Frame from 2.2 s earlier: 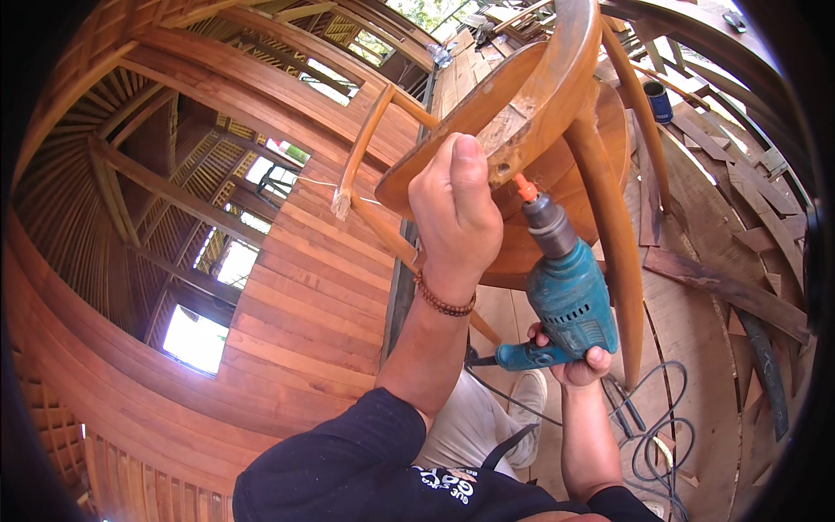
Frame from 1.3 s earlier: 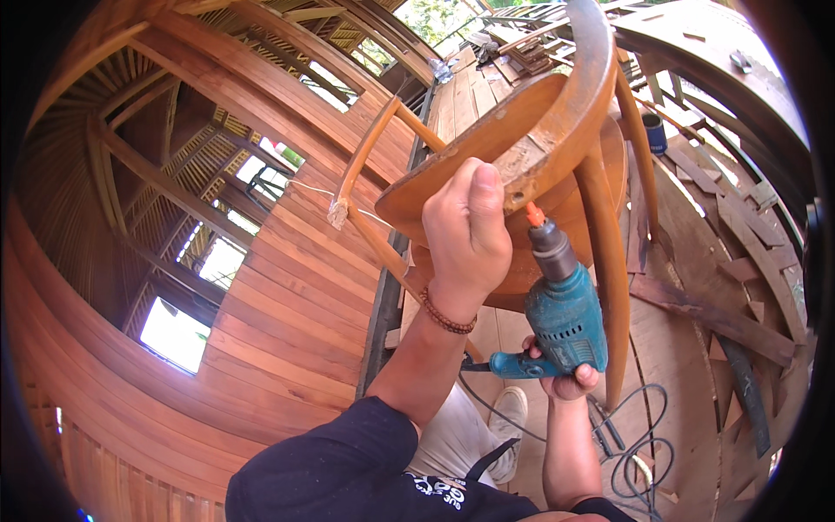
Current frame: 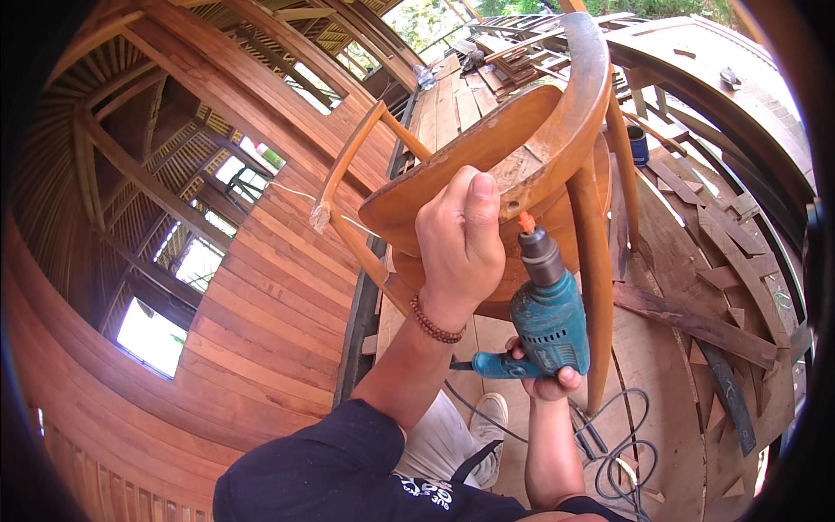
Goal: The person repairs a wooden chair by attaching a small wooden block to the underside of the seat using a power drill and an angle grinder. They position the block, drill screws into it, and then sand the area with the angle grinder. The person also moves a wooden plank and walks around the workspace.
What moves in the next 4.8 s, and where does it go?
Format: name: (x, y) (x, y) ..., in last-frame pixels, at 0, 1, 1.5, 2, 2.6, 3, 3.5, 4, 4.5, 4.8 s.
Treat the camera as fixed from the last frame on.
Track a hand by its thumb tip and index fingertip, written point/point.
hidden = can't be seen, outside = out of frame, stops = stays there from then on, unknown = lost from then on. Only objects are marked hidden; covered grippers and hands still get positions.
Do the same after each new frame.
teal power drill: (549, 317) (551, 314) (550, 313) (549, 314) (550, 312) (550, 312) (558, 333) (566, 323) (535, 322) (533, 327)
left hand: (482, 172)/(487, 208) (483, 170)/(487, 207) (483, 170)/(487, 203) (483, 170)/(488, 201) (486, 168)/(490, 203) (485, 166)/(486, 204) (460, 210)/(505, 214) (538, 239)/(560, 225) (445, 178)/(477, 159) (450, 176)/(483, 159)
right hand: (567, 370)/(544, 310) (568, 367)/(546, 307) (569, 367)/(545, 308) (567, 366)/(548, 304) (566, 365)/(546, 304) (569, 366)/(547, 306) (583, 382)/(555, 327) (582, 382)/(545, 329) (573, 380)/(541, 327) (574, 385)/(540, 334)

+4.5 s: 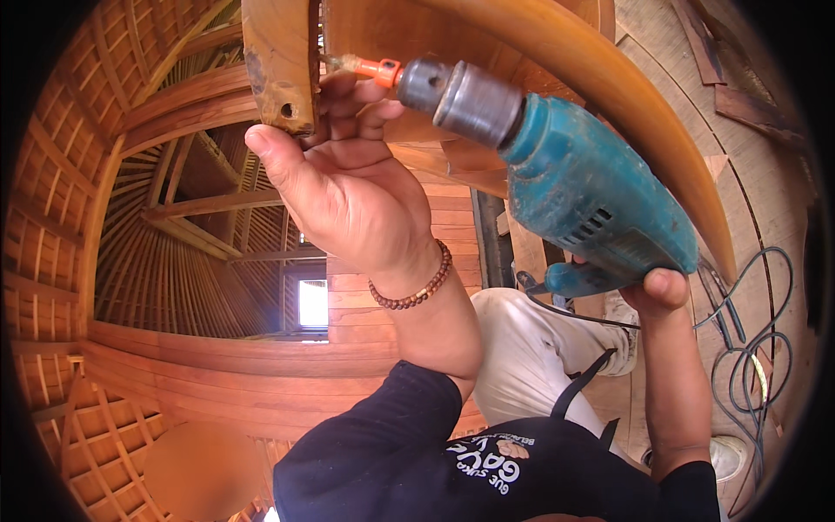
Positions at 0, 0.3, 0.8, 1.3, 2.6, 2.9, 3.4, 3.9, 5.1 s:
teal power drill: (584, 183) (587, 190) (588, 196) (586, 190) (588, 180) (607, 167) (617, 159) (626, 148) (625, 147)
left hand: (235, 155)/(290, 72) (230, 153)/(291, 68) (244, 152)/(291, 67) (218, 135)/(318, 82) (271, 106)/(336, 96) (286, 82)/(343, 89) (296, 72)/(348, 88) (301, 47)/(357, 67) (296, 49)/(361, 57)
right hand: (654, 275)/(606, 183) (660, 282)/(610, 193) (661, 289)/(613, 201) (648, 276)/(605, 188) (643, 258)/(595, 162) (650, 249)/(605, 157) (655, 247)/(609, 156) (661, 242)/(615, 151) (665, 239)/(616, 143)

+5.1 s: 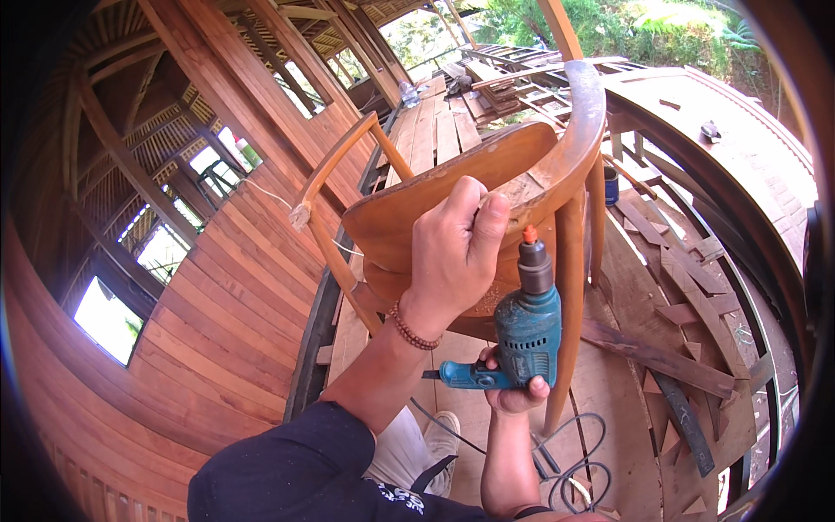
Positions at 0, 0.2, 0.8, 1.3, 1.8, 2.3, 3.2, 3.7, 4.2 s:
teal power drill: (528, 331) (528, 331) (530, 329) (530, 328) (531, 328) (531, 328) (540, 333) (604, 367) (644, 474)
left hand: (495, 194)/(483, 217) (496, 194)/(485, 217) (506, 193)/(486, 216) (507, 193)/(484, 216) (508, 192)/(484, 215) (507, 193)/(485, 214) (532, 274)/(529, 254) (528, 277)/(533, 279) (529, 344)/(532, 291)
right hand: (540, 381)/(519, 328) (538, 378)/(517, 327) (539, 376)/(519, 325) (542, 376)/(520, 325) (544, 377)/(520, 328) (544, 377)/(520, 327) (551, 381)/(529, 330) (610, 410)/(589, 353) (653, 510)/(631, 486)

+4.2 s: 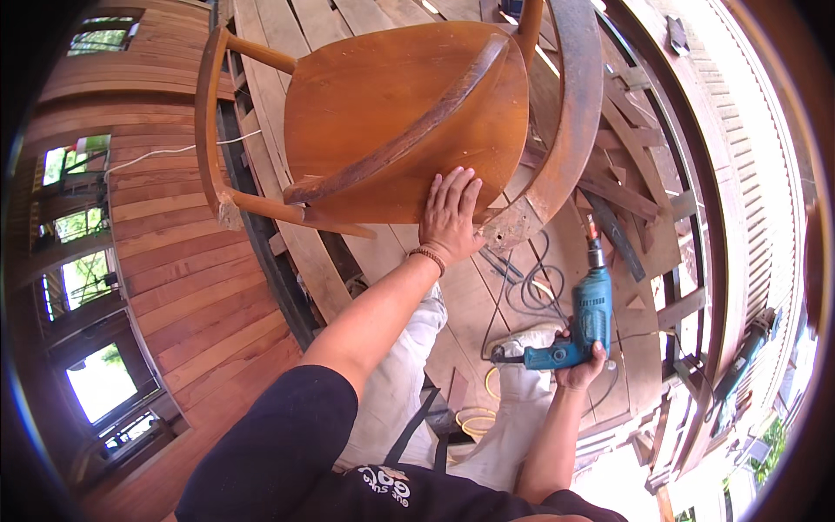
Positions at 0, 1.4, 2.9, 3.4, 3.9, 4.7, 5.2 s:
teal power drill: (590, 313) (510, 370) (633, 416) (660, 387) (653, 352) (669, 372) (637, 429)
right hand: (599, 344)/(582, 317) (520, 380)/(507, 374) (621, 496)/(676, 406) (649, 487)/(720, 372) (683, 480)/(728, 296) (683, 510)/(751, 320) (620, 492)/(663, 438)

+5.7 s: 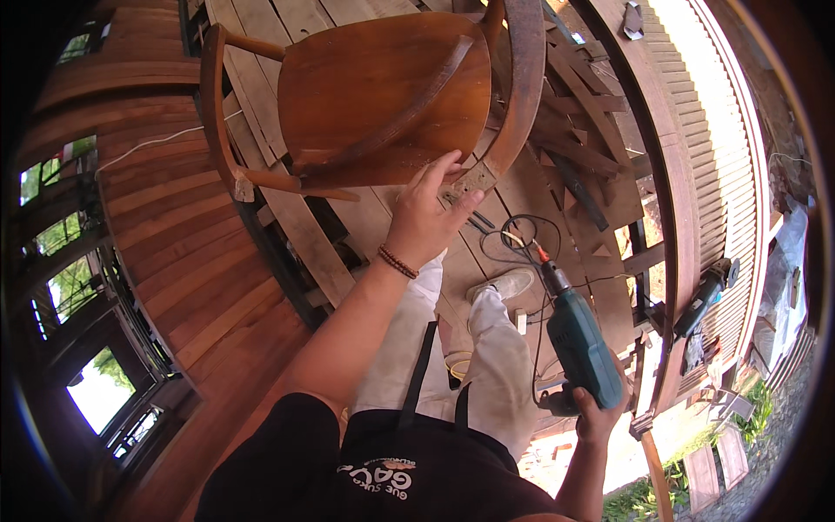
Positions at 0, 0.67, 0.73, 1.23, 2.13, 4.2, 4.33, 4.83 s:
teal power drill: (581, 343) (537, 343) (537, 339) (528, 306) (510, 245) (523, 326) (507, 315) (510, 290)
left hand: (461, 179)/(456, 165) (449, 202)/(455, 190) (448, 204)/(456, 191) (445, 207)/(458, 193) (437, 214)/(448, 203) (511, 122)/(501, 121) (528, 104)/(508, 103) (529, 87)/(512, 93)
right hand: (579, 392)/(602, 350) (519, 412)/(583, 353) (518, 408)/(584, 348) (515, 376)/(573, 300) (535, 317)/(544, 211) (540, 365)/(538, 327) (528, 355)/(523, 314) (516, 329)/(519, 286)

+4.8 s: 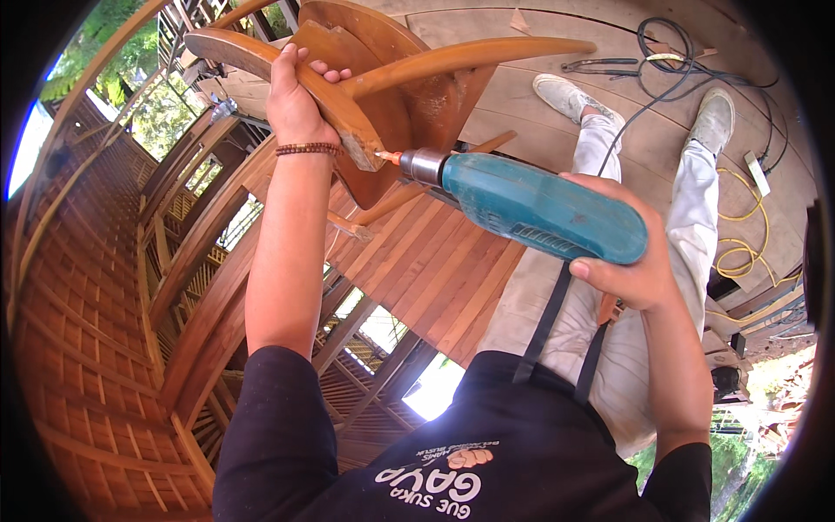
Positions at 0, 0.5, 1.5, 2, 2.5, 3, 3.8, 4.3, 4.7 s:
teal power drill: (535, 209) (529, 151) (503, 111) (505, 118) (508, 117) (506, 117) (503, 115) (664, 54) (578, 11)
left hand: (288, 47)/(308, 53) (290, 47)/(308, 52) (296, 47)/(312, 55) (296, 47)/(311, 52) (298, 46)/(311, 50) (296, 47)/(311, 52) (295, 46)/(312, 53) (298, 63)/(311, 70) (279, 73)/(305, 72)
right hand: (578, 270)/(571, 184) (590, 208)/(556, 115) (595, 155)/(519, 60) (597, 163)/(520, 66) (595, 160)/(526, 69) (598, 155)/(522, 73) (594, 155)/(518, 73) (705, 84)/(688, 55) (601, 15)/(593, 16)

